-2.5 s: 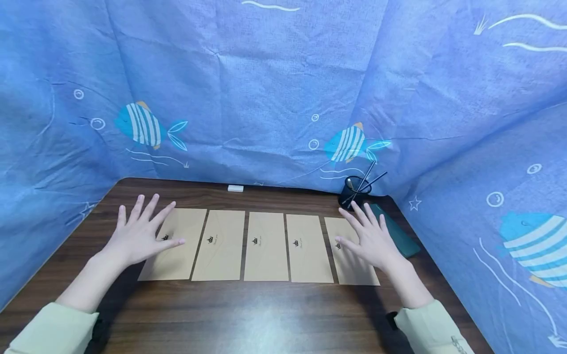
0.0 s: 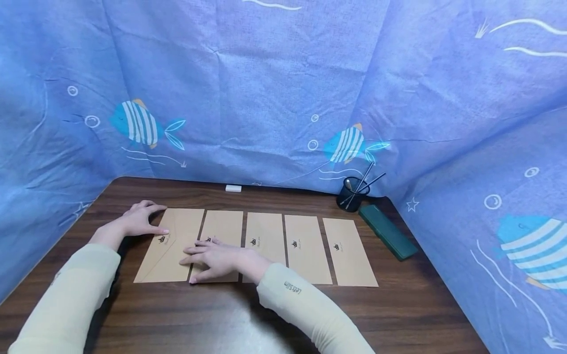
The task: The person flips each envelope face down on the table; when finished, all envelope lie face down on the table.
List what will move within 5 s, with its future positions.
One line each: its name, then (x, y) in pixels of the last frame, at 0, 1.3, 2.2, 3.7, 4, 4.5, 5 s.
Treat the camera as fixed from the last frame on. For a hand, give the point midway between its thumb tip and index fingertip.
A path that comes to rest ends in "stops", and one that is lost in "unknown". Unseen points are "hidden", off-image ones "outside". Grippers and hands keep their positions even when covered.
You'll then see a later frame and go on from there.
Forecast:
brown paper envelope: (172, 244) (172, 242) (169, 234) (179, 231) (175, 233) (172, 239) (174, 241)
left hand: (164, 220) (165, 210) (165, 199) (177, 190) (179, 194) (187, 204) (190, 209)
right hand: (180, 276) (182, 273) (162, 259) (179, 249) (180, 257) (179, 270) (181, 270)

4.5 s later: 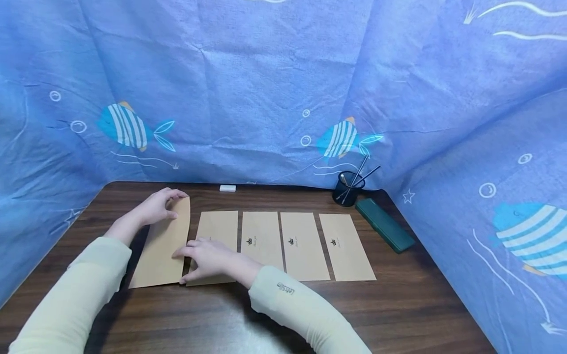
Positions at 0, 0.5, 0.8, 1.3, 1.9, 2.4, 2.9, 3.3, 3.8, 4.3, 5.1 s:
left hand: (180, 207) (183, 212) (184, 214) (183, 220) (194, 218) (202, 224) (203, 223) (200, 218) (200, 215) (206, 208) (219, 196)
right hand: (172, 273) (174, 273) (180, 275) (186, 273) (213, 265) (226, 264) (227, 266) (226, 265) (219, 259) (214, 239) (224, 240)

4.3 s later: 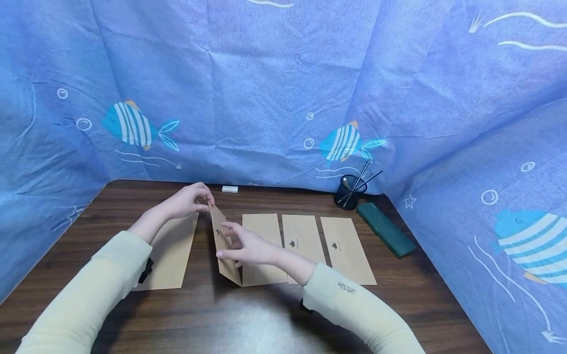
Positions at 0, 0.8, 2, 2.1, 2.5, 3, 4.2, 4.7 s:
left hand: (209, 208) (223, 197) (205, 210) (205, 212) (209, 223) (209, 230) (210, 231) (217, 225)
right hand: (217, 240) (227, 241) (229, 247) (230, 248) (228, 252) (227, 255) (272, 262) (274, 265)

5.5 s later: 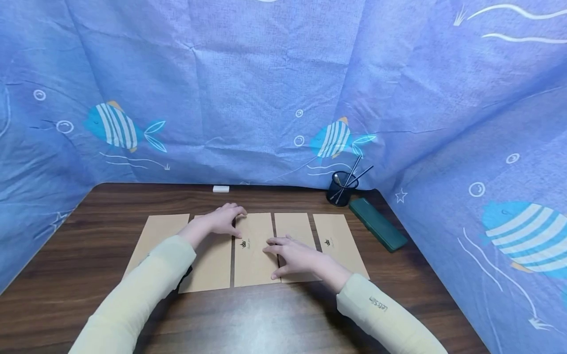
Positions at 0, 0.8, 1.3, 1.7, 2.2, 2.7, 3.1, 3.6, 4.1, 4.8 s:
brown paper envelope: (255, 248) (256, 245) (258, 244) (263, 241) (263, 237) (264, 236) (270, 234) (265, 232) (258, 239) (255, 247)
left hand: (243, 226) (237, 221) (242, 216) (249, 210) (255, 201) (260, 198) (247, 200) (243, 204) (242, 213) (242, 229)
right hand: (267, 265) (265, 264) (257, 252) (251, 240) (256, 233) (269, 230) (276, 229) (275, 230) (268, 241) (264, 253)

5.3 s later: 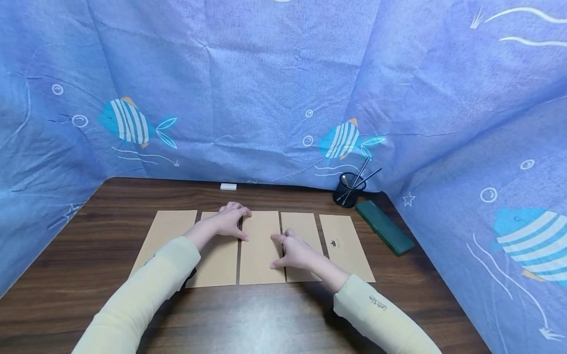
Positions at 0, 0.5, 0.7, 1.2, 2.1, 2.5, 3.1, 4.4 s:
brown paper envelope: (303, 246) (303, 246) (303, 246) (303, 246) (303, 246) (303, 246) (305, 246) (315, 244)
left hand: (249, 228) (249, 228) (249, 229) (249, 229) (267, 223) (286, 226) (288, 228) (295, 214)
right hand: (270, 253) (275, 251) (286, 248) (314, 254) (320, 263) (320, 263) (320, 263) (306, 242)

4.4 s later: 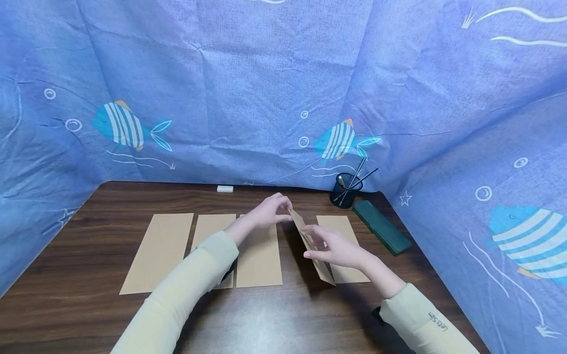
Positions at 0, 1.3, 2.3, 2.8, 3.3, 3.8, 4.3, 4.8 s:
brown paper envelope: (311, 245) (313, 232) (307, 240) (303, 246) stops
left hand: (291, 216) (295, 200) (287, 221) (284, 233) (284, 239) stops
right hand: (303, 244) (322, 229) (315, 243) (310, 251) (311, 253) (322, 249) (346, 251) (353, 260)

